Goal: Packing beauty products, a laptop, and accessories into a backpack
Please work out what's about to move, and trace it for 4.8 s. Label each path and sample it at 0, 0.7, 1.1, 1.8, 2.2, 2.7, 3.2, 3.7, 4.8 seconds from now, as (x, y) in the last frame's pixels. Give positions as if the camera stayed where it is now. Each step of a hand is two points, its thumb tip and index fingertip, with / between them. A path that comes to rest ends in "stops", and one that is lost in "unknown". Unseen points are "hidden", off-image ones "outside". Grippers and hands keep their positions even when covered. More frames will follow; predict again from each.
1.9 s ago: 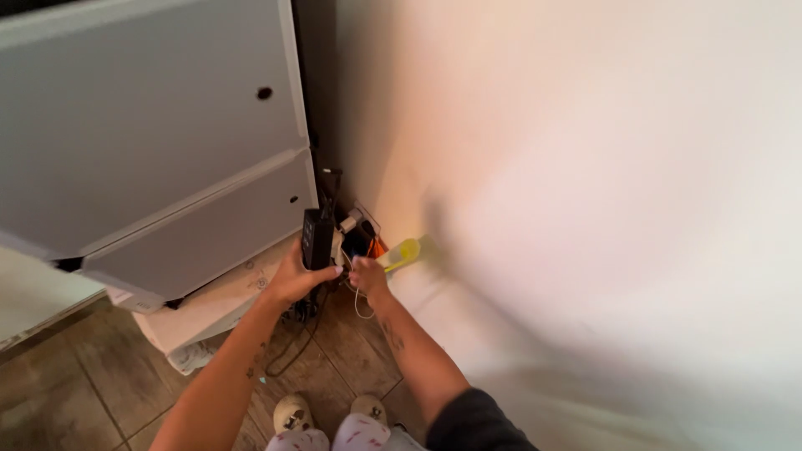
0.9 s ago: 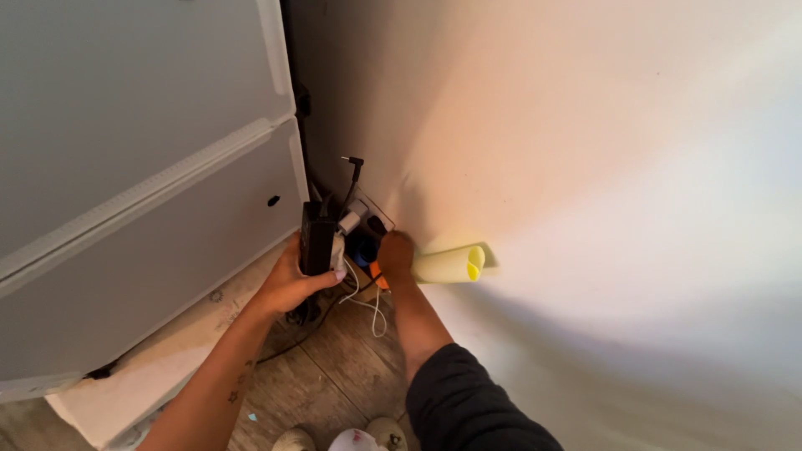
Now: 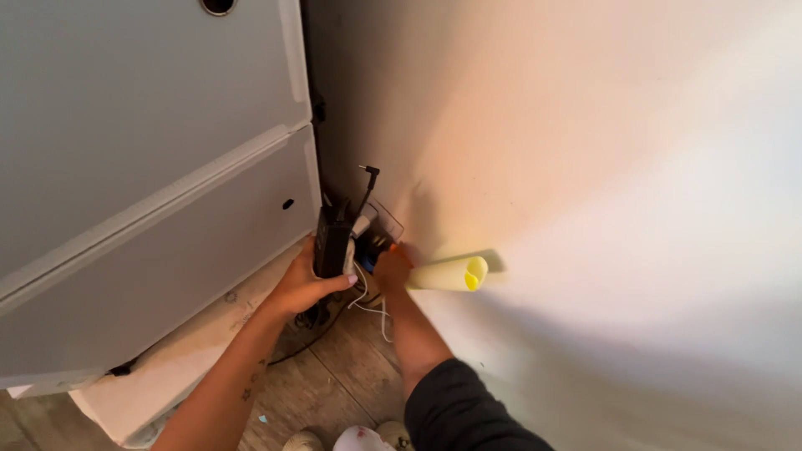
black laptop charger with cable: (332, 243) (294, 251) (247, 294) outside outside hidden hidden hidden outside
left hand: (361, 276)/(328, 238) (323, 291)/(297, 264) (296, 327)/(269, 307) outside unknown
right hand: (381, 260)/(385, 263) (366, 265)/(374, 270) (330, 259)/(336, 274) outside outside outside outside unknown

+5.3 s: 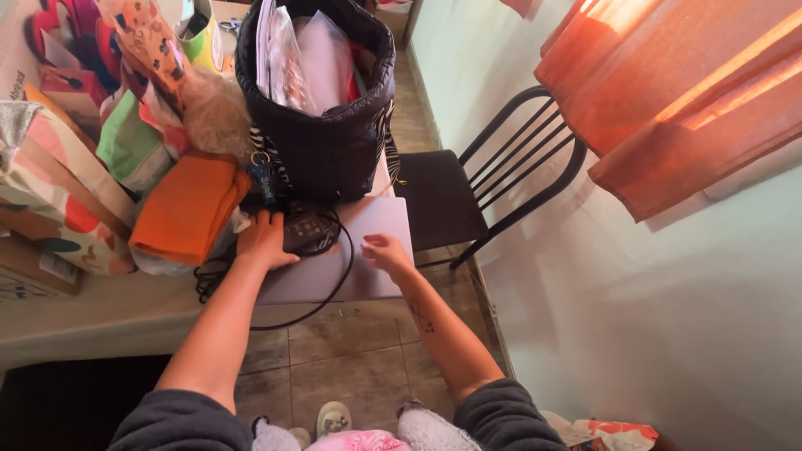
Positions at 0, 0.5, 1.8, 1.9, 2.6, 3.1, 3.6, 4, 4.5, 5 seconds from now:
black metal chair: (464, 194) (464, 194) (464, 194) (464, 194) (464, 194) (464, 194) (466, 192) (430, 184) (415, 177) (406, 175)
left hand: (296, 262)/(278, 218) (340, 305)/(340, 262) (443, 307)/(449, 283) (457, 299)/(463, 272) (494, 214)/(494, 198) (506, 176)/(502, 163) (522, 168)/(517, 156) (519, 169)/(519, 143) (502, 160)/(505, 129) (504, 154)/(506, 123)
right hand: (360, 245)/(366, 237) (347, 266)/(357, 248) (463, 308)/(472, 294) (481, 298)/(490, 280) (515, 205)/(524, 189) (561, 164)/(573, 145) (568, 157)/(589, 134) (522, 153)/(538, 128) (508, 123)/(505, 107) (479, 106)/(475, 91)

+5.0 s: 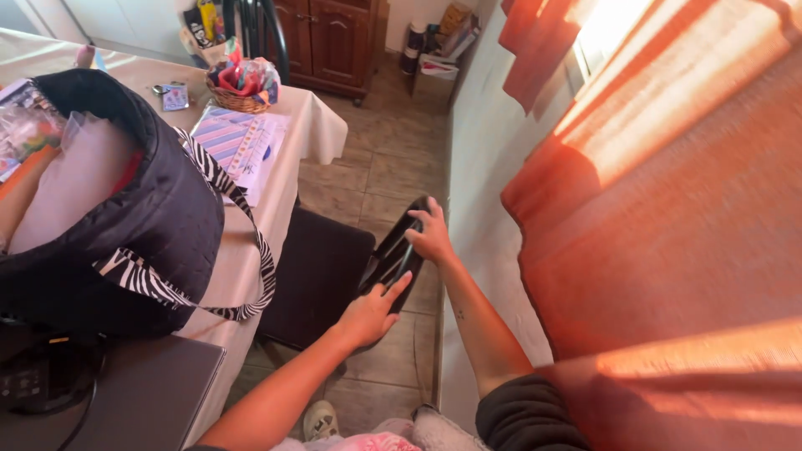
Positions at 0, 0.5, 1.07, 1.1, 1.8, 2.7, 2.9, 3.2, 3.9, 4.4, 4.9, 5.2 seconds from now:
black metal chair: (341, 278) (338, 283) (308, 271) (306, 271) (277, 245) (276, 236) (277, 234) (282, 233) (281, 233) (283, 232) (283, 227) (284, 221)
left hand: (398, 317)/(409, 274) (405, 300)/(393, 256) (335, 287)/(322, 241) (331, 287)/(319, 241) (277, 257)/(280, 222) (278, 245)/(279, 223) (277, 242)/(278, 223) (276, 249)/(271, 224) (272, 247)/(268, 227) (265, 243)/(266, 230) (263, 245)/(267, 234) (257, 245)/(263, 232)
right hand: (406, 231)/(409, 209) (403, 218)/(419, 195) (324, 206)/(346, 180) (320, 206)/(343, 181) (265, 204)/(276, 172) (263, 203)/(268, 177) (263, 206)/(267, 179) (272, 213)/(261, 193) (272, 234)/(260, 205) stops

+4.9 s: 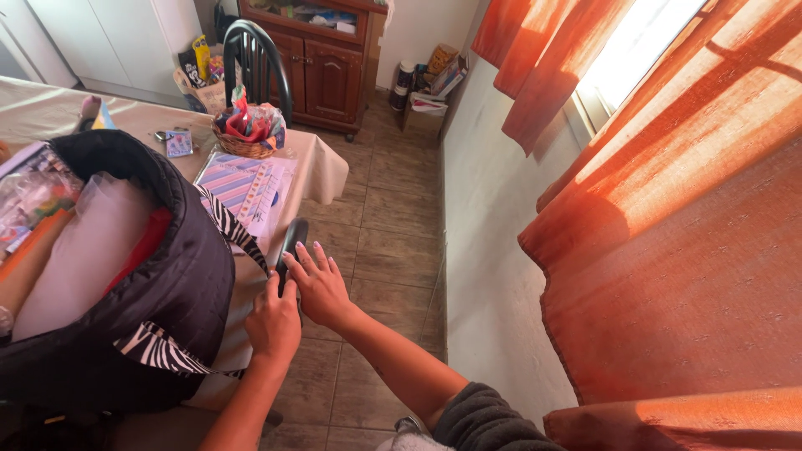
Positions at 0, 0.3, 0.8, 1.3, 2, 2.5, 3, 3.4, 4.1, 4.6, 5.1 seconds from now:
black metal chair: (288, 266) (286, 262) (284, 259) (286, 258) (287, 259) (257, 295) (257, 295) (257, 295) hidden hidden hidden
left hand: (288, 294)/(292, 281) (283, 294)/(289, 280) (283, 295)/(289, 282) (292, 296)/(290, 281) (291, 293)/(290, 278) (363, 307)/(366, 286) (404, 244)/(406, 230) (429, 194)/(428, 182) (410, 91)/(409, 86) (416, 58)/(416, 53) (435, 38)/(436, 32)
right hand: (299, 286)/(284, 254) (294, 285)/(285, 256) (291, 286)/(284, 255) (306, 293)/(288, 259) (310, 292)/(290, 261) (368, 305)/(362, 276) (415, 233)/(411, 224) (438, 185)/(440, 176) (423, 91)/(425, 85) (431, 58)/(434, 55) (446, 43)/(449, 41)

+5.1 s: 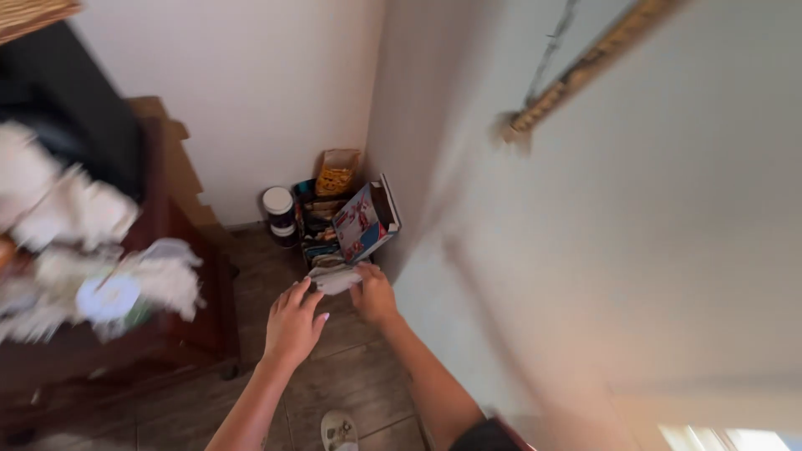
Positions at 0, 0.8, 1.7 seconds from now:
blue and red printed cardboard box: (365, 220) (366, 226) (304, 267)
left hand: (325, 318)/(320, 296) (308, 296)/(303, 281) (267, 313)/(207, 270)
right hand: (350, 284)/(354, 268) (371, 246)/(374, 242) (360, 235)/(356, 248)

